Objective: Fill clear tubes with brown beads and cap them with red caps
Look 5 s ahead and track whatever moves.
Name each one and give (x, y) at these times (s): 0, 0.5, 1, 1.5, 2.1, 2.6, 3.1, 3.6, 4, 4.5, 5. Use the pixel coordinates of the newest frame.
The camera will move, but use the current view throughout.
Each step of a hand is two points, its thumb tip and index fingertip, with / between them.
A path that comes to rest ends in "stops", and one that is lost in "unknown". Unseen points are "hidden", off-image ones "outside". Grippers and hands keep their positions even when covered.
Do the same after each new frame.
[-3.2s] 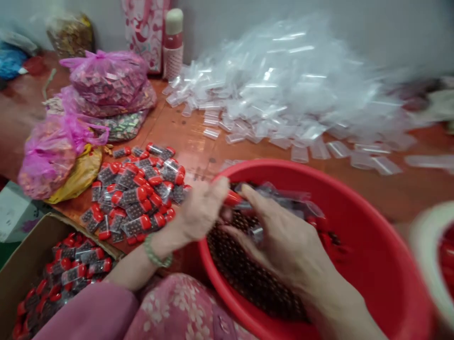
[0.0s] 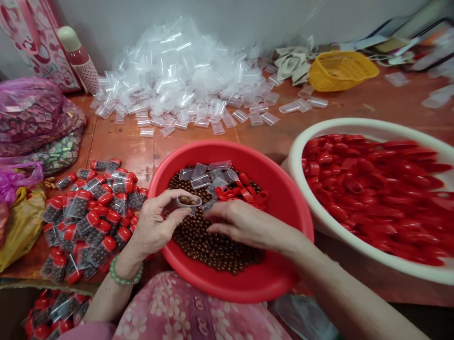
clear plastic tube: (187, 202) (191, 200) (195, 208) (194, 205) (190, 207) (188, 202) (188, 204) (181, 206) (180, 200) (189, 197) (183, 202)
left hand: (188, 208)/(194, 198) (196, 210)/(201, 202) (201, 215)/(207, 206) (202, 214)/(206, 204) (204, 216)/(207, 208) (203, 216)/(205, 199) (203, 215)/(202, 200) (192, 215)/(193, 200) (194, 207)/(186, 198) (202, 207)/(203, 199) (201, 207)/(198, 198)
right hand: (208, 227)/(205, 225) (217, 237)/(211, 243) (204, 202)/(202, 201) (214, 215)/(210, 216) (195, 214)/(203, 208) (196, 210)/(184, 195) (205, 209)/(199, 207) (223, 217)/(214, 214) (227, 204)/(222, 207) (223, 209)/(228, 207) (210, 208)/(216, 211)

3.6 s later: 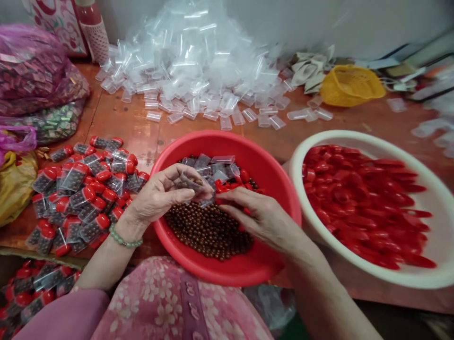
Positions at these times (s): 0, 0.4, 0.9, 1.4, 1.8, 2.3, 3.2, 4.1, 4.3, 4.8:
clear plastic tube: (189, 185) (186, 181) (194, 180) (186, 185) (186, 186) (188, 189) (201, 190) (190, 181) (190, 180) (189, 186)
red cap: hidden hidden (218, 195) (212, 192) (206, 201) (205, 196) (211, 173) (195, 171) (194, 170) (192, 177)
left hand: (200, 195)/(201, 182) (201, 189)/(193, 180) (206, 191)/(209, 184) (204, 191)/(202, 183) (205, 191)/(200, 185) (208, 193)/(204, 193) (215, 201)/(219, 194) (204, 184)/(201, 194) (205, 182)/(200, 193) (202, 185)/(197, 197)
right hand: (222, 205)/(213, 201) (225, 196)/(219, 198) (220, 200)/(224, 199) (208, 197)/(213, 201) (205, 202)/(203, 206) (203, 202)/(204, 189) (210, 175)/(216, 170) (182, 203)/(194, 166) (184, 192)/(192, 159) (183, 196)/(189, 170)

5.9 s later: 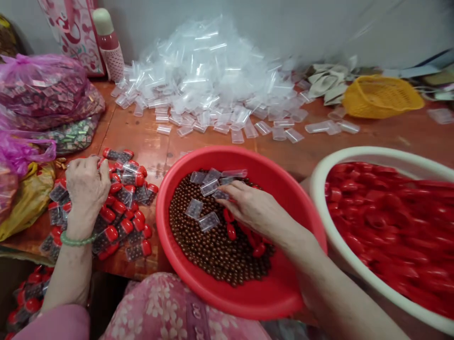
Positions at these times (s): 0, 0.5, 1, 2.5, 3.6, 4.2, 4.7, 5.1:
clear plastic tube: (194, 209) (194, 209) hidden hidden (218, 206) (214, 197) (206, 198) (214, 208)
left hand: (107, 163)/(104, 164) (188, 204)/(194, 200) (195, 208)/(194, 209) (198, 235)/(200, 236) (215, 214)/(227, 200) (216, 209)/(228, 195) (214, 210)/(223, 194) (221, 229)/(226, 213)
right hand: (223, 198)/(219, 191) (210, 194)/(207, 192) (220, 222)/(205, 214) (223, 244)/(217, 237) (198, 233)/(177, 215) (196, 237)/(188, 233) unknown

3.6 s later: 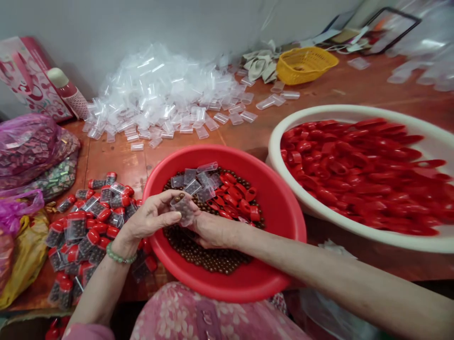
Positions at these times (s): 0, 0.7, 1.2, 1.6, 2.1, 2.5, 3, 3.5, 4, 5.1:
clear plastic tube: (185, 209) (179, 202) (174, 205) (184, 211) (180, 204) (174, 196) (174, 203) (173, 203) (172, 203) (174, 209)
red cap: hidden hidden hidden hidden hidden (215, 204) (209, 209) (203, 205) (196, 200) (191, 211)
left hand: (184, 217)/(194, 200) (184, 212)/(192, 196) (183, 213)/(189, 196) (195, 228)/(198, 211) (192, 216)/(194, 203) (185, 200)/(186, 195) (189, 205)/(187, 198) (188, 206)/(188, 200) (187, 205)/(186, 199) (193, 211)/(190, 204)
right hand: (194, 236)/(170, 225) (193, 240)/(185, 239) unknown

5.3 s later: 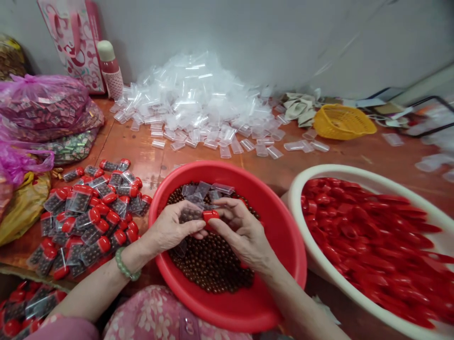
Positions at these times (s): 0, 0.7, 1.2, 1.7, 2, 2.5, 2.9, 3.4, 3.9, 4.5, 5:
clear plastic tube: (192, 214) (194, 218) (196, 223) (197, 228) (192, 218) (189, 220) (187, 222) (182, 228) hidden hidden hidden
red cap: (211, 216) (203, 210) (207, 217) (206, 221) (200, 212) (193, 212) (191, 211) (184, 216) hidden hidden hidden
clear plastic tube: (180, 249) (180, 249) (180, 249) (180, 249) (180, 249) (180, 249) (180, 249) (180, 249) (180, 249) (182, 223) (196, 218)
left hand: (212, 223)/(203, 216) (211, 228)/(210, 225) (211, 235)/(208, 233) (209, 239)/(205, 237) (214, 227)/(202, 230) (206, 225)/(203, 231) (190, 199)/(197, 211) (182, 205)/(189, 220) (90, 179)/(85, 172) (152, 206)/(161, 198) (197, 232)/(203, 199)
right hand: (211, 217)/(208, 205) (206, 212)/(199, 203) (208, 219)/(201, 209) (206, 224)/(198, 215) (187, 237)/(193, 199) (184, 231)/(187, 200) (179, 226)/(187, 203) (172, 230)/(177, 207) (193, 245)/(183, 230) (183, 232)/(175, 218) (196, 231)/(185, 218)

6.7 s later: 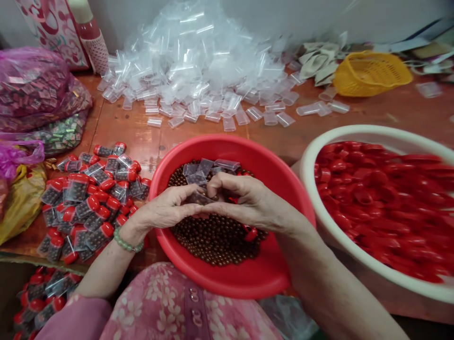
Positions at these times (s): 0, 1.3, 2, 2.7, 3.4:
clear plastic tube: (203, 196) (200, 203) (189, 200) (192, 198) (196, 200)
red cap: hidden (255, 212) (227, 219) (211, 203) (227, 189)
left hand: (209, 210)/(212, 205) (217, 214)/(212, 207) (214, 210)/(200, 200) (209, 208)/(205, 195) (212, 209)/(208, 198)
right hand: (204, 204)/(218, 204) (245, 216)/(243, 223) (224, 224)/(223, 215) (220, 210)/(203, 195) (228, 190)/(222, 177)

